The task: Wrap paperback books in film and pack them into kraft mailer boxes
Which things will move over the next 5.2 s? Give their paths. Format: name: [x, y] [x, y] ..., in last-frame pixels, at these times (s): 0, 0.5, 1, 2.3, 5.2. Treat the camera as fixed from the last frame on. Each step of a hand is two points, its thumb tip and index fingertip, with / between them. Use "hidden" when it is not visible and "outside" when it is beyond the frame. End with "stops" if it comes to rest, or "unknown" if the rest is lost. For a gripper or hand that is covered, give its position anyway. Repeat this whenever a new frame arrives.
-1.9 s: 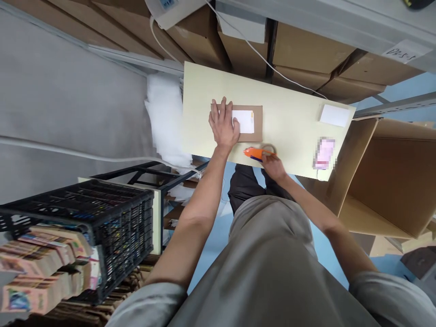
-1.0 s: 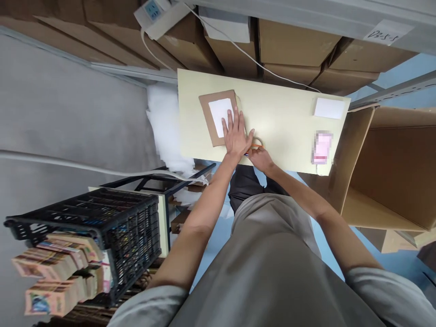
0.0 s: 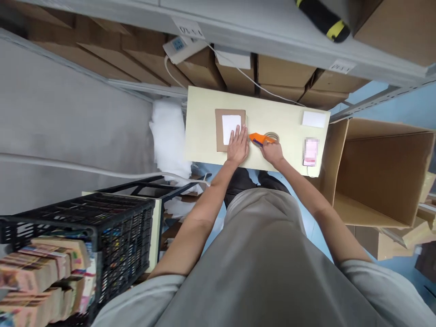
kraft mailer box: [230, 130] [224, 127] [203, 134] [228, 132] [244, 126]
orange and blue tape dispenser: [264, 140] [263, 131] outside hidden outside
left hand: [249, 143]/[249, 128] [242, 146]/[247, 131] [228, 49]/[233, 7] [232, 149]/[232, 138] [223, 113]/[226, 117]
right hand: [260, 146]/[266, 144] [258, 136]/[266, 138] [233, 33]/[244, 26] [231, 161]/[235, 155] [262, 139]/[262, 135]

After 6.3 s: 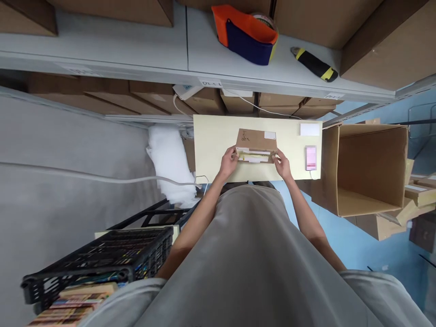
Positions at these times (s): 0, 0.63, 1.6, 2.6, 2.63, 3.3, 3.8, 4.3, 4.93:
kraft mailer box: [256, 146] [256, 149] [257, 156] [251, 151] [252, 150] [248, 149] stops
left hand: [237, 154]/[239, 147] [238, 167]/[241, 154] [239, 168]/[239, 154] [249, 146]/[244, 137] [253, 144]/[250, 135] [299, 135]/[296, 136] [298, 134]/[296, 133] [304, 132]/[301, 129] [304, 121]/[304, 125]
right hand: [272, 155]/[270, 149] [265, 164]/[269, 157] [268, 168]/[271, 158] [284, 144]/[284, 142] [289, 141]/[290, 139] [312, 133]/[310, 133] [311, 131]/[308, 132] [300, 140]/[304, 128] [303, 135]/[305, 126]

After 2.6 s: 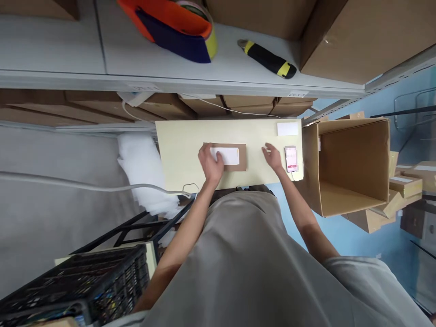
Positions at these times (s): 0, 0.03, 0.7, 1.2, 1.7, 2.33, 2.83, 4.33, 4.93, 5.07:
white adhesive label: [287, 129] [287, 129] [285, 128] [285, 128] [286, 128] [286, 126] [291, 125] [270, 129] [273, 130] [274, 130]
left hand: [220, 153]/[215, 144] [224, 151]/[219, 140] [279, 136]/[276, 136] [278, 134]/[275, 133] [282, 132]/[279, 130] [280, 121]/[281, 125] [285, 119]/[283, 126] [265, 125]/[264, 125] [269, 127]/[270, 129] [269, 128]/[269, 130]
right hand: [260, 147]/[263, 144] [266, 144]/[268, 141] [293, 132]/[292, 132] [292, 130]/[290, 131] [280, 140]/[283, 128] [281, 136]/[284, 126] [294, 125]/[290, 129] [275, 123]/[278, 128] stops

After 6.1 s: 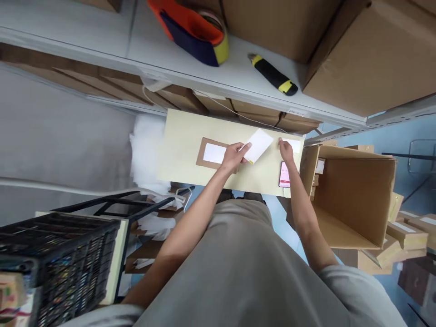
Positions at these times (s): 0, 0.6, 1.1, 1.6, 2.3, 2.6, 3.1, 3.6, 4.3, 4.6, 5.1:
white adhesive label: [258, 145] [172, 150] [71, 155] [19, 170] outside outside [99, 163] [140, 174] [172, 153] [194, 158] [208, 176]
label backing paper: hidden hidden hidden hidden hidden hidden [129, 133] [126, 118] hidden hidden hidden
left hand: [255, 141]/[248, 152] [128, 181]/[147, 179] [25, 193]/[53, 187] outside outside/[8, 186] outside/[24, 181] [125, 143]/[126, 143] [135, 120]/[128, 115] [150, 154]/[159, 158] [176, 160]/[180, 162] [194, 179]/[196, 180]

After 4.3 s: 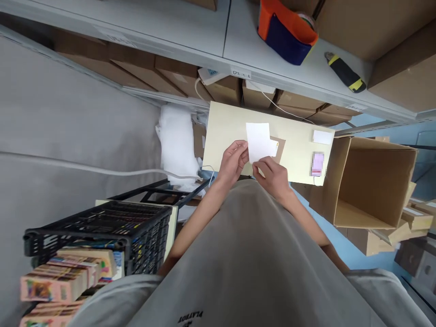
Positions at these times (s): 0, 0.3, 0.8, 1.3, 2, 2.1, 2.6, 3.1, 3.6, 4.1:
white adhesive label: [258, 142] [269, 146] [278, 161] [267, 165] [270, 164] [270, 165] [267, 148] stops
left hand: [249, 142]/[246, 146] [263, 147]/[257, 150] [271, 164]/[267, 165] [264, 164]/[254, 151] [259, 159]/[253, 158] [259, 160]/[252, 160] [254, 144]/[253, 145] stops
right hand: [256, 165]/[252, 167] [264, 169]/[260, 172] [288, 158]/[284, 159] [283, 170]/[283, 173] [284, 172]/[285, 174] [283, 171]/[284, 174] [277, 149]/[281, 154] [275, 148]/[278, 151] stops

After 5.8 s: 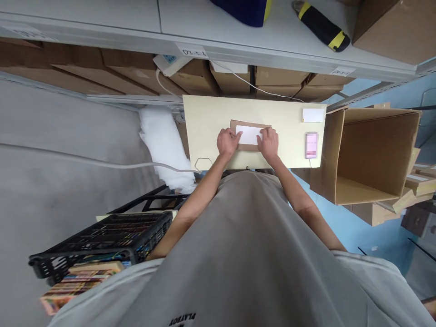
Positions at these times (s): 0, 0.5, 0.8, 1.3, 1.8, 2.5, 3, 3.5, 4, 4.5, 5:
kraft mailer box: [250, 135] [250, 135] [250, 135] [250, 135] [250, 135] [250, 135] [250, 134] [254, 152] [272, 167] [322, 163] [372, 171]
white adhesive label: [249, 135] [250, 135] [250, 135] [250, 135] [250, 135] [250, 135] [249, 131] hidden hidden hidden [368, 166]
left hand: [240, 132]/[234, 135] [256, 144]/[254, 129] [250, 139]/[243, 124] [249, 140]/[243, 126] [247, 140]/[243, 126] [248, 155]/[243, 138] [241, 149]/[233, 137] [240, 149]/[239, 152] [255, 159]/[255, 157] [303, 157]/[298, 155] [369, 175]/[366, 169]
right hand: [256, 134]/[257, 132] [253, 138]/[254, 125] [256, 137]/[258, 124] [261, 138]/[263, 126] [257, 140]/[257, 127] [260, 150]/[262, 138] [266, 146]/[269, 137] [269, 148]/[269, 152] [290, 176]/[289, 176] [337, 169]/[331, 170] [370, 186]/[364, 186]

